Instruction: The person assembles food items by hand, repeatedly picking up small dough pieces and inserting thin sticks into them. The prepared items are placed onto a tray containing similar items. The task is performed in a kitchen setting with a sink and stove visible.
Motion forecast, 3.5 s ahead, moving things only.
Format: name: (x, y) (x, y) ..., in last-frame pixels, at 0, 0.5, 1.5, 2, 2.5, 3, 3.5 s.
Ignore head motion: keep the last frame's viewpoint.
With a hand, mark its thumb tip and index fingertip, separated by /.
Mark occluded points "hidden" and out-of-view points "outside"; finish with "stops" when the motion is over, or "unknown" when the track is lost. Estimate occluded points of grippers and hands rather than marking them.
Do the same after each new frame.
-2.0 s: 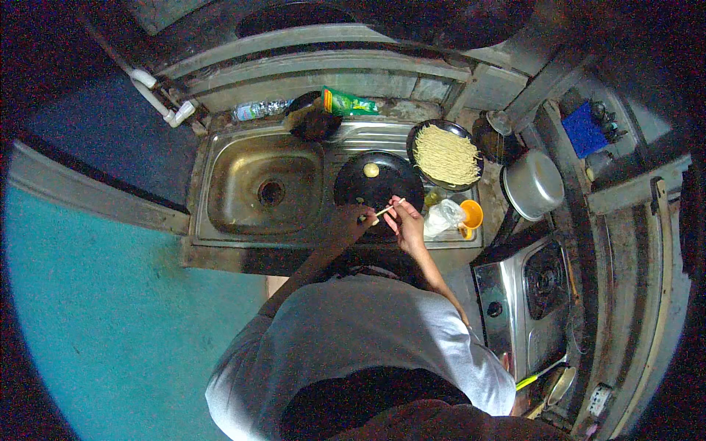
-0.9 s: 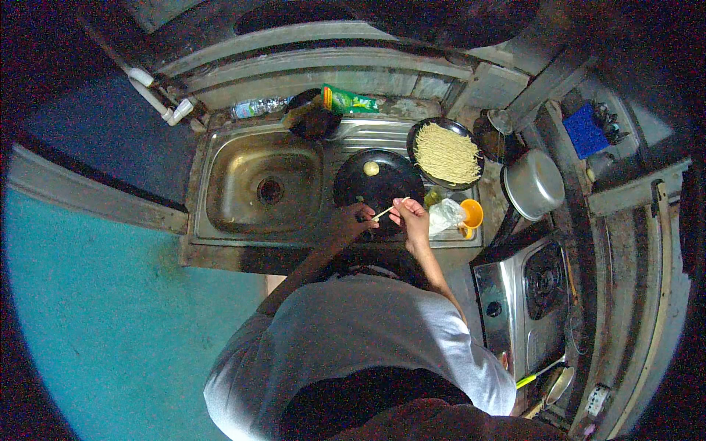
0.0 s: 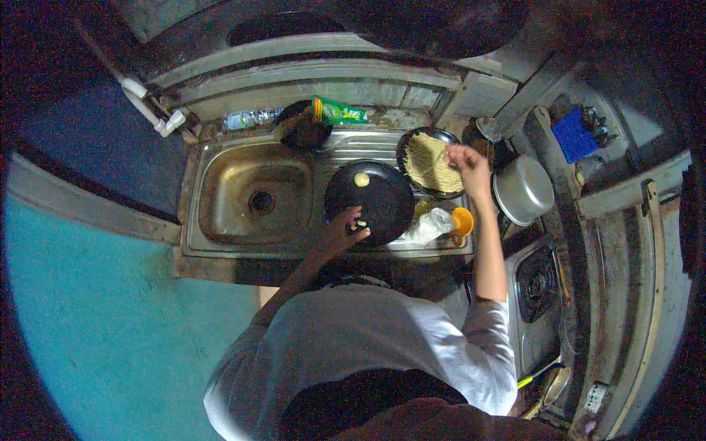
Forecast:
thin yellow dough strand: (440, 163) (433, 118) (435, 120) (442, 144) hidden hidden hidden
left hand: (367, 234)/(358, 209) (356, 230)/(347, 207) (354, 228)/(344, 205) (353, 225)/(344, 203) (347, 225)/(339, 205) (343, 214)/(339, 200) (331, 172)/(347, 168)
right hand: (455, 153)/(451, 149) (455, 113)/(452, 112) (459, 113)/(457, 113) (467, 155)/(468, 158) (463, 163)/(469, 163) (363, 220)/(363, 214) (345, 218)/(338, 201)

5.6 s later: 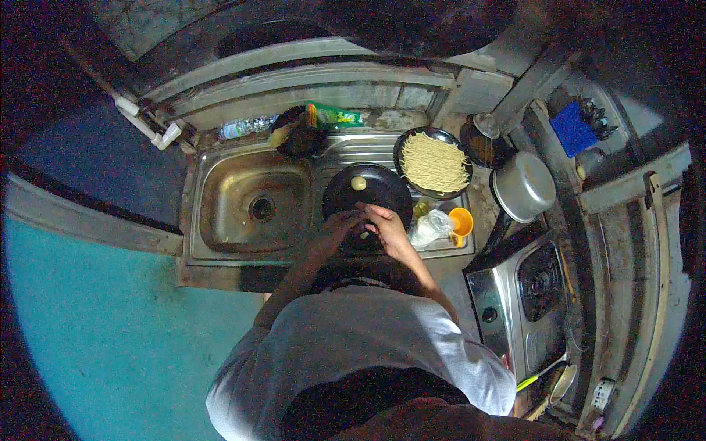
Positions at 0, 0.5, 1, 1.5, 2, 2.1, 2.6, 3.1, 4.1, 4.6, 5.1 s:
left hand: (358, 215)/(364, 218) (360, 223)/(365, 225) (359, 225)/(359, 211) (358, 223)/(361, 225) (358, 220)/(353, 215) (356, 223)/(348, 214) (359, 232)/(357, 228) (362, 224)/(362, 227) (361, 232)/(360, 221) (359, 233)/(356, 219) (363, 229)/(360, 228)
right hand: (367, 212)/(362, 207) (375, 205)/(370, 207) (366, 218)/(362, 217) (371, 212)/(367, 213) (365, 219)/(361, 231) (361, 222)/(360, 235) (372, 215)/(368, 216) (369, 218)/(365, 217) (367, 223)/(363, 222) (374, 215)/(371, 218) (372, 218)/(369, 218)

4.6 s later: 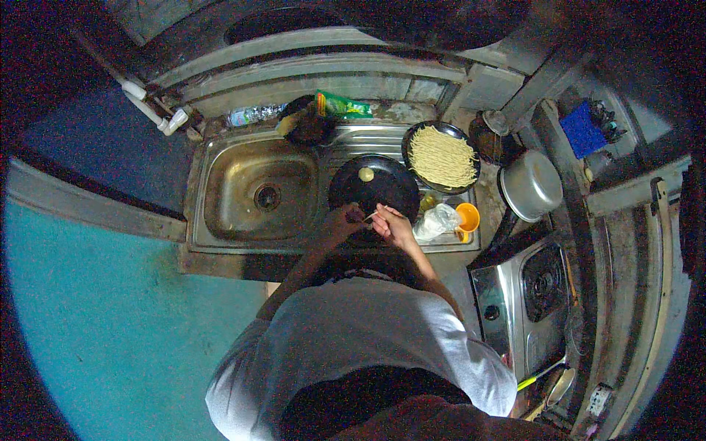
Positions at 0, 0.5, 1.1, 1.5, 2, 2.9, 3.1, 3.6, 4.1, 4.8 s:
small yellow dough piece: (372, 215) (372, 215) (372, 210) (375, 211) (377, 211) (402, 204) (431, 191) (449, 143) hidden hidden
left hand: (365, 224)/(362, 210) (369, 220)/(366, 219) (366, 219)/(361, 211) (368, 219)/(365, 215) (363, 221)/(360, 216) (371, 223)/(373, 216) (372, 225)/(372, 210) (353, 222)/(353, 209) (356, 225)/(354, 210) (339, 208)/(336, 200)
right hand: (381, 207)/(377, 209) (378, 210)/(376, 210) (385, 200)/(377, 202) (386, 205)/(380, 205) (395, 202)/(391, 202) (436, 187)/(434, 183) (455, 174)/(454, 173) (471, 135)/(468, 134) (469, 189)/(472, 190) (377, 225)/(376, 220)

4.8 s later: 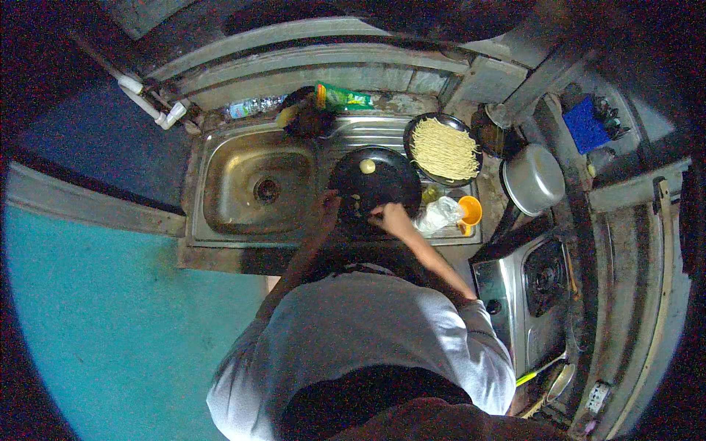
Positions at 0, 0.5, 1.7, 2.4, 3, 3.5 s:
small yellow dough piece: (372, 218) (375, 204) hidden (383, 194) (374, 201) (379, 203)
left hand: (338, 201)/(335, 193) (338, 208)/(334, 200) (351, 170)/(357, 159) (381, 205)/(382, 206) (374, 200)/(377, 200) (374, 210)/(375, 209)
right hand: (376, 217)/(375, 212) (381, 206)/(379, 202) (366, 202)/(365, 192) (393, 186)/(387, 186) (383, 194)/(376, 190) (389, 191)/(381, 190)

